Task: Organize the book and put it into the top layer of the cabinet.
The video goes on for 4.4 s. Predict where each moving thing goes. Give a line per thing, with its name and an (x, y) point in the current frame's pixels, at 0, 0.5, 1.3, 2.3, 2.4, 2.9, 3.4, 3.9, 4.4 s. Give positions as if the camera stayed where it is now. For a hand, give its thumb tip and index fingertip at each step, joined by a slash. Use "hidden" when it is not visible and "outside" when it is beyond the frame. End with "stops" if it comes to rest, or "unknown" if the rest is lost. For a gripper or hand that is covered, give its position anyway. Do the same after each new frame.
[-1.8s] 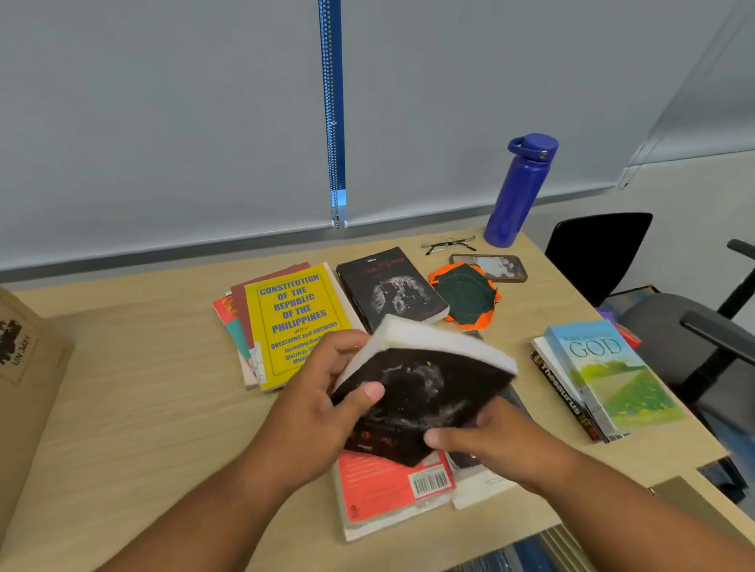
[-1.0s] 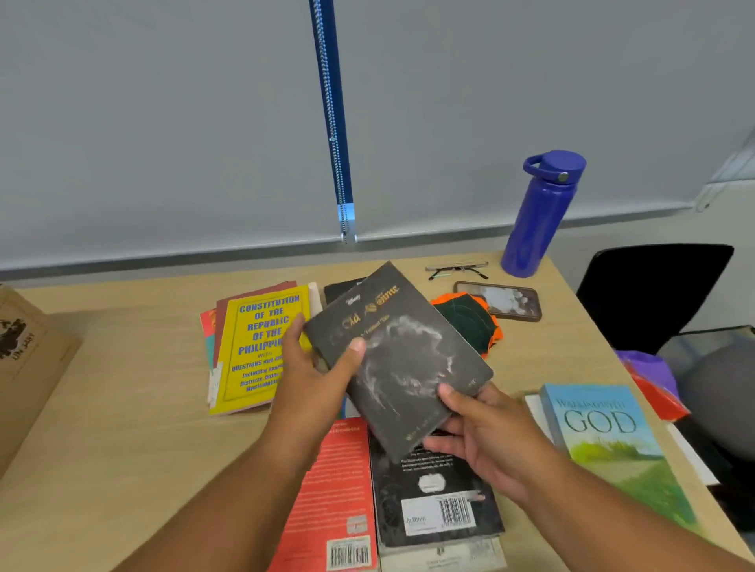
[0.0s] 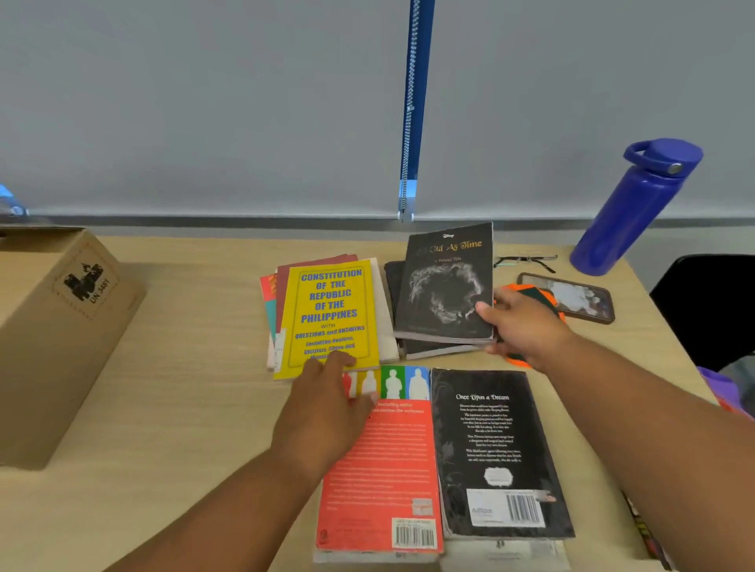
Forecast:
red 'Surrounded by Bad Bosses' book: (380, 460) (385, 460) (381, 459) (429, 464) (402, 472) (375, 475) (334, 467) (355, 478) (329, 527)
blue and white '7 Habits' book: hidden hidden hidden (330, 510) (330, 510) (330, 510) (396, 476) (423, 463) (364, 477)
left hand: (377, 390)/(357, 352) (367, 417)/(325, 351) (353, 371)/(364, 373) (395, 378)/(403, 380) (381, 389)/(382, 391) (359, 432)/(355, 421) (306, 415)/(302, 410) (326, 427)/(311, 414) (355, 437)/(339, 414)
right hand: (473, 306)/(471, 298) (410, 424)/(417, 398) (399, 424)/(406, 417) (441, 435)/(447, 432) (413, 436)/(413, 431) (394, 467)/(405, 464) (406, 464)/(426, 458) (444, 419)/(465, 424) (378, 473)/(419, 437)

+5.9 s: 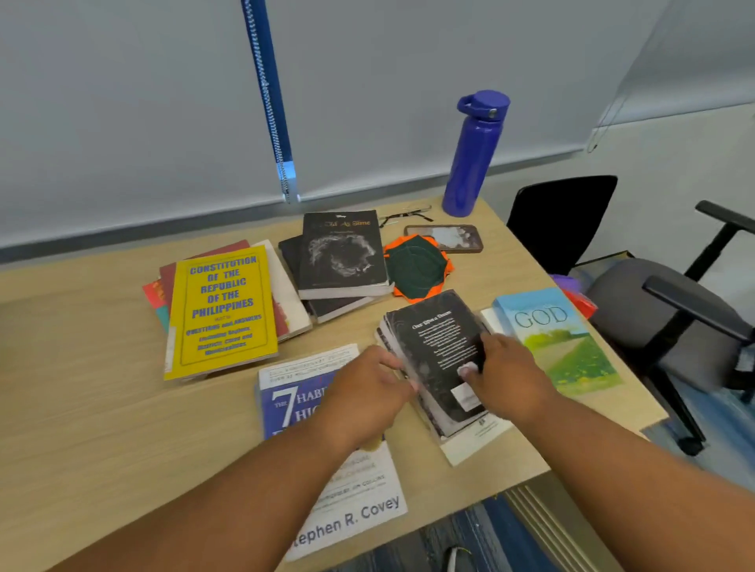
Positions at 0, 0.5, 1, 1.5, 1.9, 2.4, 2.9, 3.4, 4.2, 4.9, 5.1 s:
black 'Once Upon a Dream' book: (441, 357) (472, 361) (460, 354) (455, 316) (386, 223) (354, 220) (354, 220) (354, 220) (354, 220) hidden hidden
dark 'Go the Distance' book: (425, 407) (425, 407) (425, 407) (425, 407) (425, 407) (449, 368) (433, 367) (380, 312) (336, 247) stops
white 'Meat Dishes' cookbook: (474, 436) (474, 436) (474, 436) (474, 436) (474, 436) (474, 436) (474, 436) (474, 436) (435, 398) (435, 343) (375, 363)
left hand: (415, 380)/(402, 367) (413, 389)/(391, 343) (400, 296)/(435, 337) (413, 307)/(397, 297) (354, 253)/(334, 228) (381, 330)/(385, 310) (420, 310)/(422, 354) (353, 273)/(355, 270) (415, 376)/(400, 346) (396, 321)/(374, 308) (333, 344)/(313, 313)
right hand: (459, 362)/(478, 339) (459, 370)/(470, 368) (444, 347)/(423, 352) (459, 331)/(447, 322) (395, 255)/(399, 248) (446, 351)/(459, 320) (470, 299)/(436, 331) (406, 337)/(398, 341) (446, 378)/(456, 362) (449, 291)/(438, 288) (393, 331)/(385, 320)

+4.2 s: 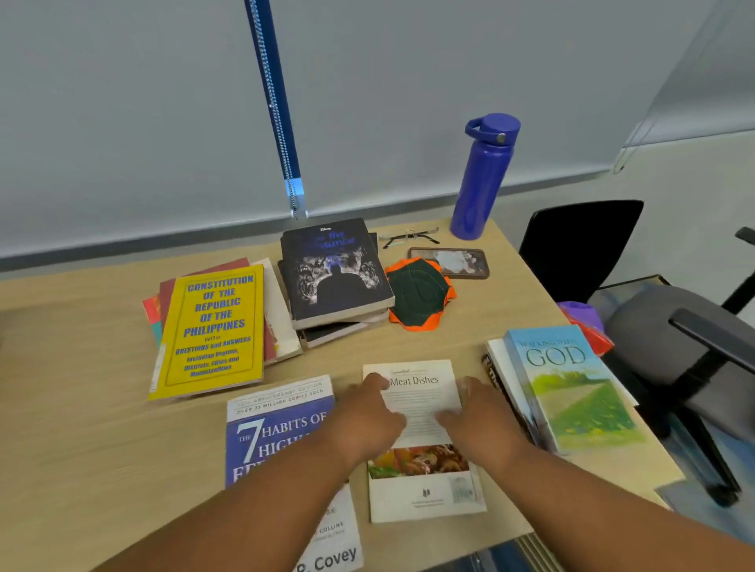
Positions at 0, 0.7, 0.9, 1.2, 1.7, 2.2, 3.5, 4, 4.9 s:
blue and white '7 Habits' book: (281, 446) (281, 446) (281, 446) (281, 446) outside (376, 567) (358, 530) stops
white 'Meat Dishes' cookbook: (419, 439) (416, 382) (355, 399) (301, 471) (302, 475) (376, 448) (396, 399) stops
book stack with yellow 'Constitution' cover: (212, 330) (212, 330) (212, 330) (212, 330) (212, 330) (212, 330) (210, 329) (215, 323) (210, 486)
bunch of thin orange-spined cookbooks: (152, 316) (152, 316) (152, 316) (152, 316) (152, 316) (152, 316) (152, 324) (159, 309) (128, 472)
left hand: (401, 412)/(390, 377) (381, 354)/(362, 337) (314, 375)/(297, 341) (256, 448)/(236, 404) (277, 472)/(269, 445) (357, 452)/(343, 434) (167, 364)/(147, 361) (173, 339)/(166, 332) (165, 545)/(136, 524)
right hand: (437, 414)/(449, 396) (439, 326)/(428, 322) (376, 367)/(369, 354) (322, 446)/(333, 423) (298, 465)/(310, 456) (381, 436)/(383, 434) (226, 358)/(263, 343) (210, 346)/(260, 341) (234, 532)/(289, 476)

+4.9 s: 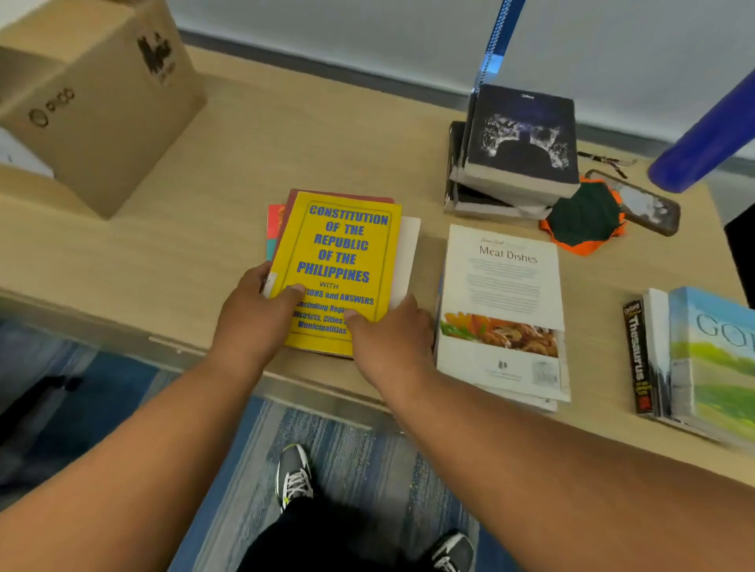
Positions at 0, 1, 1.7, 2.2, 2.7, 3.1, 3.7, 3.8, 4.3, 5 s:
book stack with yellow 'Constitution' cover: (334, 271) (366, 457) (451, 489) (483, 540) (497, 455) (498, 392) (490, 381) (482, 380) (457, 375) (462, 386)
bunch of thin orange-spined cookbooks: (275, 232) (277, 403) (429, 416) (479, 471) (495, 404) (483, 362) (475, 366) (466, 364) (447, 357) (451, 360)
left hand: (301, 281)/(280, 260) (326, 511)/(309, 446) (416, 525)/(400, 473) outside/(424, 538) (461, 482)/(450, 462) (473, 433)/(454, 416) (481, 431)/(453, 397) (471, 422)/(449, 381) (455, 415)/(444, 386) (452, 401)/(444, 380)
right hand: (350, 304)/(398, 298) (372, 516)/(385, 467) (449, 526)/(453, 505) outside/(487, 559) (498, 490)/(502, 460) (499, 417)/(504, 390) (505, 372)/(490, 368) (503, 368)/(479, 366) (462, 367)/(463, 360) (459, 390)/(469, 389)

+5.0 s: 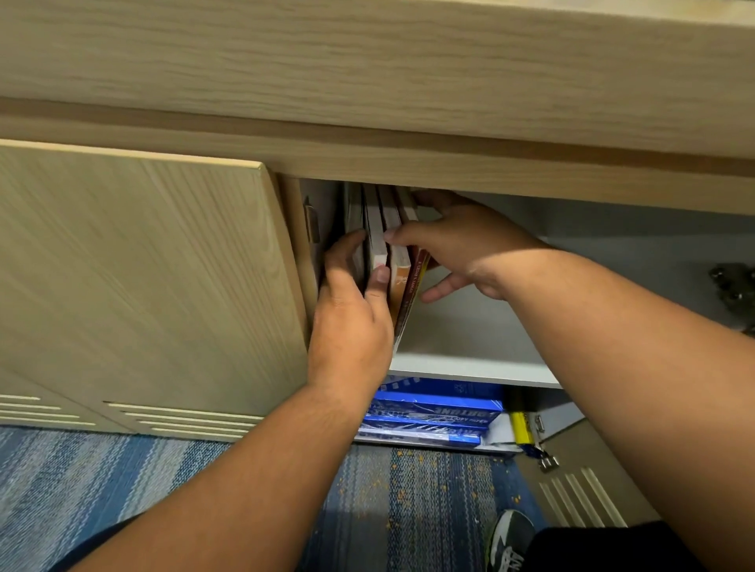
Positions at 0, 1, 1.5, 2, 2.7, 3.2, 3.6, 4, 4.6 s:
book stack with yellow 'Constitution' cover: (395, 254) (435, 261) (544, 285) (483, 285) (406, 290) (407, 289) (403, 287) (399, 288) (426, 288)
bunch of thin orange-spined cookbooks: (377, 242) (417, 255) (479, 294) (452, 286) (388, 289) (384, 287) (384, 283) (380, 285) (371, 247)
left hand: (378, 269)/(357, 236) (405, 290)/(391, 261) (400, 255)/(409, 229) (421, 242)/(384, 186) (418, 332)/(384, 237) (407, 301)/(387, 227) (404, 291)/(392, 233) (377, 311)/(378, 261) (394, 267)/(370, 248)
right hand: (381, 234)/(398, 224) (431, 252)/(446, 251) (552, 263)/(568, 248) (483, 277)/(480, 232) (420, 266)/(404, 225) (423, 236)/(421, 206) (414, 241)/(415, 226) (395, 225)/(405, 221) (421, 223)/(424, 240)

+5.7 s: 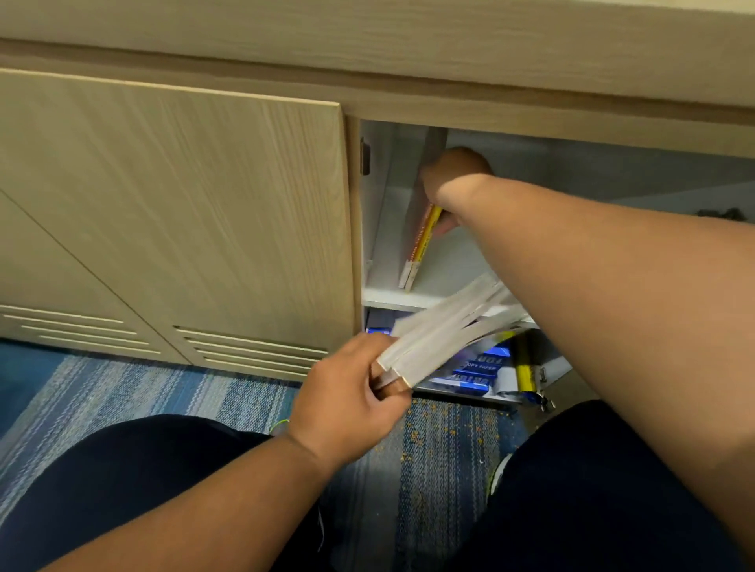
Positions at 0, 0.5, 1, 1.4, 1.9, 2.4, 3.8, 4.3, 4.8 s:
book stack with yellow 'Constitution' cover: (422, 224) (386, 217) (381, 197) (381, 197) (381, 197) (381, 197) (377, 205) (386, 212) (386, 212)
bunch of thin orange-spined cookbooks: (448, 333) (436, 311) (437, 207) (421, 214) (393, 219) (391, 210) (398, 203) (410, 218) (410, 218)
left hand: (404, 384)/(403, 361) (435, 349)/(413, 345) (439, 226)/(419, 217) (426, 251)/(403, 245) (388, 250)/(384, 244) (399, 244)/(389, 255) (394, 290)/(394, 250) (379, 270)/(384, 239) outside
right hand: (431, 184)/(426, 202) (389, 146)/(394, 181) (533, 149)/(540, 155) (412, 165)/(423, 186) (392, 167)/(402, 194) (391, 161)/(398, 185) (420, 150)/(392, 195) (445, 144)/(456, 186) outside/(510, 40)

